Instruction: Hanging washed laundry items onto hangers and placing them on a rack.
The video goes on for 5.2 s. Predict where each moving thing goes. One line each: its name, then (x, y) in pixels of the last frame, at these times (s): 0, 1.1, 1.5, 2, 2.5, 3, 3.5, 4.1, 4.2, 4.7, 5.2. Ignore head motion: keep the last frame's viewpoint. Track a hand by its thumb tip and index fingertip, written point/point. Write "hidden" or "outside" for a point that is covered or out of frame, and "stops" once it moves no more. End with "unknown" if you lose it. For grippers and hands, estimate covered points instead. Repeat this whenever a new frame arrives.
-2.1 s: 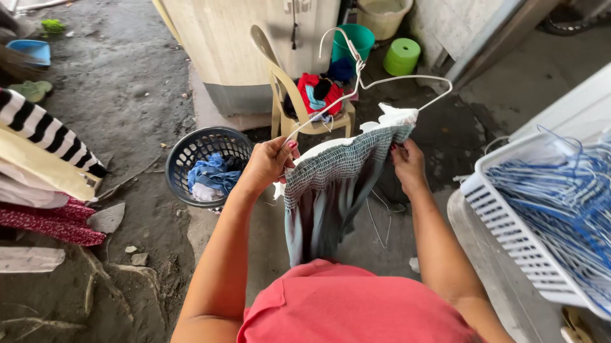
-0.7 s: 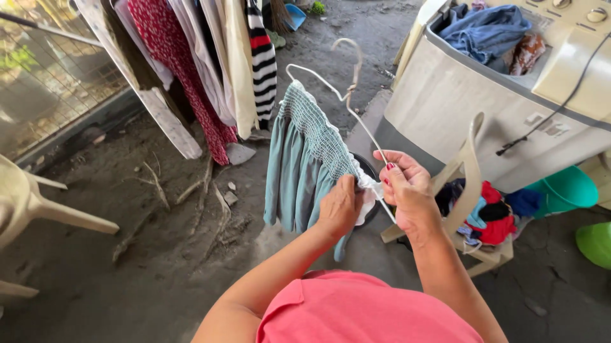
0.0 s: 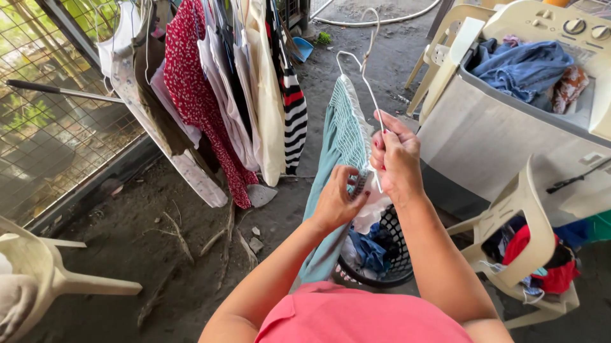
teal smocked top with white ruffle: (339, 152) (328, 117) (318, 116) (321, 122) (293, 96) stops
white wire hanger: (364, 76) outside outside outside outside hidden hidden hidden hidden hidden hidden
light blue collared shirt: (363, 246) (363, 246) (363, 246) (363, 246) (363, 246) (363, 246) (363, 246) (363, 246) (363, 246) (363, 246) (379, 204)
left hand: (367, 193)/(356, 174) (326, 60)/(325, 45) (311, 52)/(310, 36) (313, 57)/(305, 41) (357, 75)/(359, 58) (412, 136)/(422, 124) (424, 190)/(433, 182) (377, 217)/(382, 214) (374, 218)/(379, 215) (368, 214)/(374, 212) (372, 210)/(375, 193)
right hand: (384, 131)/(376, 113) (327, 29)/(322, 19) (313, 28)/(309, 19) (315, 39)/(311, 31) (363, 64)/(356, 61) (425, 131)/(421, 124) (434, 189)/(431, 183) (370, 236)/(371, 235) (363, 230)/(363, 230) (348, 235)/(350, 230) (382, 216)/(382, 218)

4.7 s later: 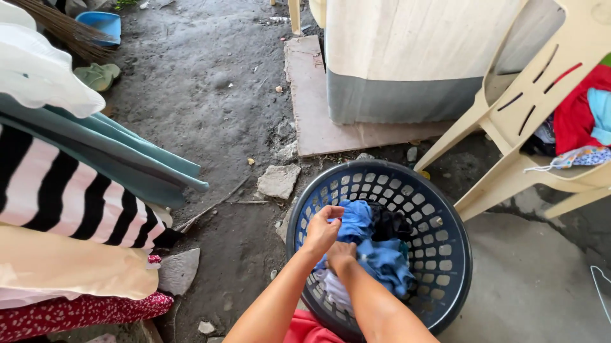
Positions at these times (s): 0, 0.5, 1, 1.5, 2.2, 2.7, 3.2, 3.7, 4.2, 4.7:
light blue collared shirt: (353, 219) (350, 211) (521, 149) (437, 91) hidden hidden hidden hidden hidden hidden
left hand: (338, 219)/(342, 210) (346, 229)/(331, 192) (469, 74)/(438, 58) unknown
right hand: (326, 251)/(324, 241) (366, 222)/(368, 225) outside (490, 244)/(519, 205) unknown

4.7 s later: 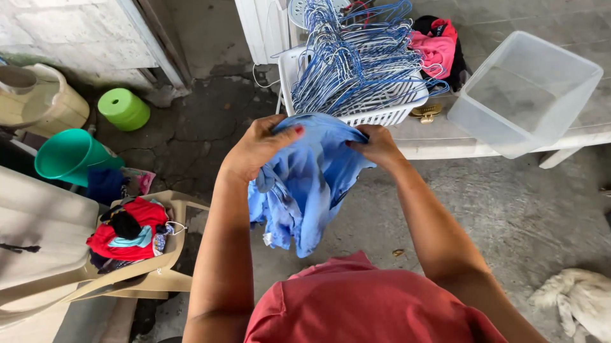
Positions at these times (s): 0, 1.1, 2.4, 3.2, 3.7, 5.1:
light blue collared shirt: (305, 176) (304, 126) (310, 124) (295, 135) (295, 139) (214, 234)
blue wire hanger: hidden (355, 76) (359, 58) (370, 55) (386, 25) (230, 144)
left hand: (294, 127)/(295, 126) (288, 80)/(290, 74) (284, 69)/(286, 67) (267, 81)/(266, 78) (253, 77)/(252, 72) (206, 158)/(210, 139)
right hand: (347, 144)/(351, 135) (354, 79)/(359, 76) (353, 53)/(351, 52) (360, 39)/(367, 49) (371, 15)/(374, 32) (231, 111)/(231, 128)

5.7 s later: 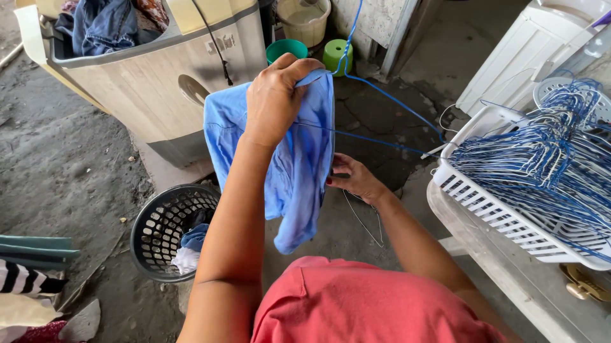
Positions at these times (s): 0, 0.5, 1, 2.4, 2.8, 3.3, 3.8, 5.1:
light blue collared shirt: (286, 157) (296, 146) (294, 166) (306, 163) (292, 155) (280, 166) (277, 161) (172, 178)
blue wire hanger: (339, 95) (288, 89) (291, 108) (312, 91) (284, 94) (295, 95) (272, 85) (99, 84)
left hand: (307, 85)/(319, 67) (261, 84)/(270, 65) (258, 103)/(272, 95) (291, 104)/(286, 93) (261, 100)/(252, 95) (271, 101)/(257, 102) (247, 96)/(227, 106) (152, 179)/(140, 184)
right hand: (328, 188)/(326, 159) (380, 115)/(380, 121) (396, 75)/(398, 89) (296, 132)/(321, 87) (365, 72)/(357, 81) (325, 87)/(317, 70) (330, 56)/(338, 57) (205, 113)/(190, 107)

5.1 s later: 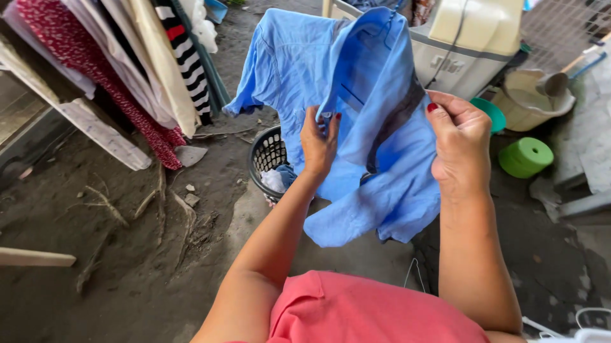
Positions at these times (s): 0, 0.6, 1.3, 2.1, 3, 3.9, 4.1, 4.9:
light blue collared shirt: (353, 124) (297, 84) (284, 59) (283, 2) (272, 32) outside outside (207, 25)
blue wire hanger: (387, 33) hidden hidden outside outside outside outside outside
left hand: (336, 113)/(327, 109) (251, 76)/(244, 70) (234, 28)/(228, 25) outside outside outside outside outside
right hand: (430, 106)/(425, 93) (319, 13)/outside outside outside outside outside outside outside

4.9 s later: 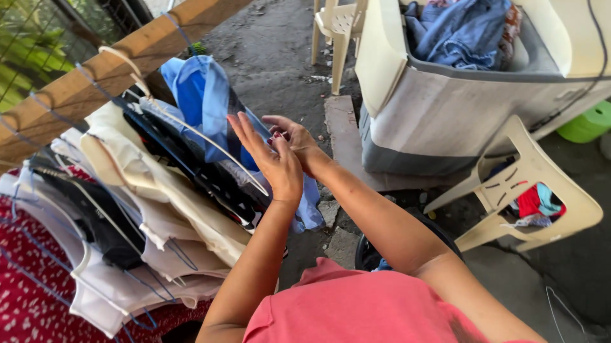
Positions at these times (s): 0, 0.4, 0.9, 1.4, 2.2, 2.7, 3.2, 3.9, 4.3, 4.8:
white tank top: (392, 301) (392, 301) (392, 301) (392, 301) (376, 290) (396, 280) (503, 250) outside outside outside
left hand: (275, 138)/(239, 113) (365, 167)/(352, 134) (437, 233)/(434, 210) (433, 258)/(430, 241) (390, 260)/(393, 252) (393, 258)/(390, 244) (475, 210)/(478, 213) outside outside outside
right hand: (268, 144)/(264, 120) (349, 161)/(340, 157) (452, 238)/(442, 230) (466, 280)/(458, 273) (382, 309)/(368, 284) (399, 272)/(403, 264) (538, 259)/(527, 242) outside outside outside

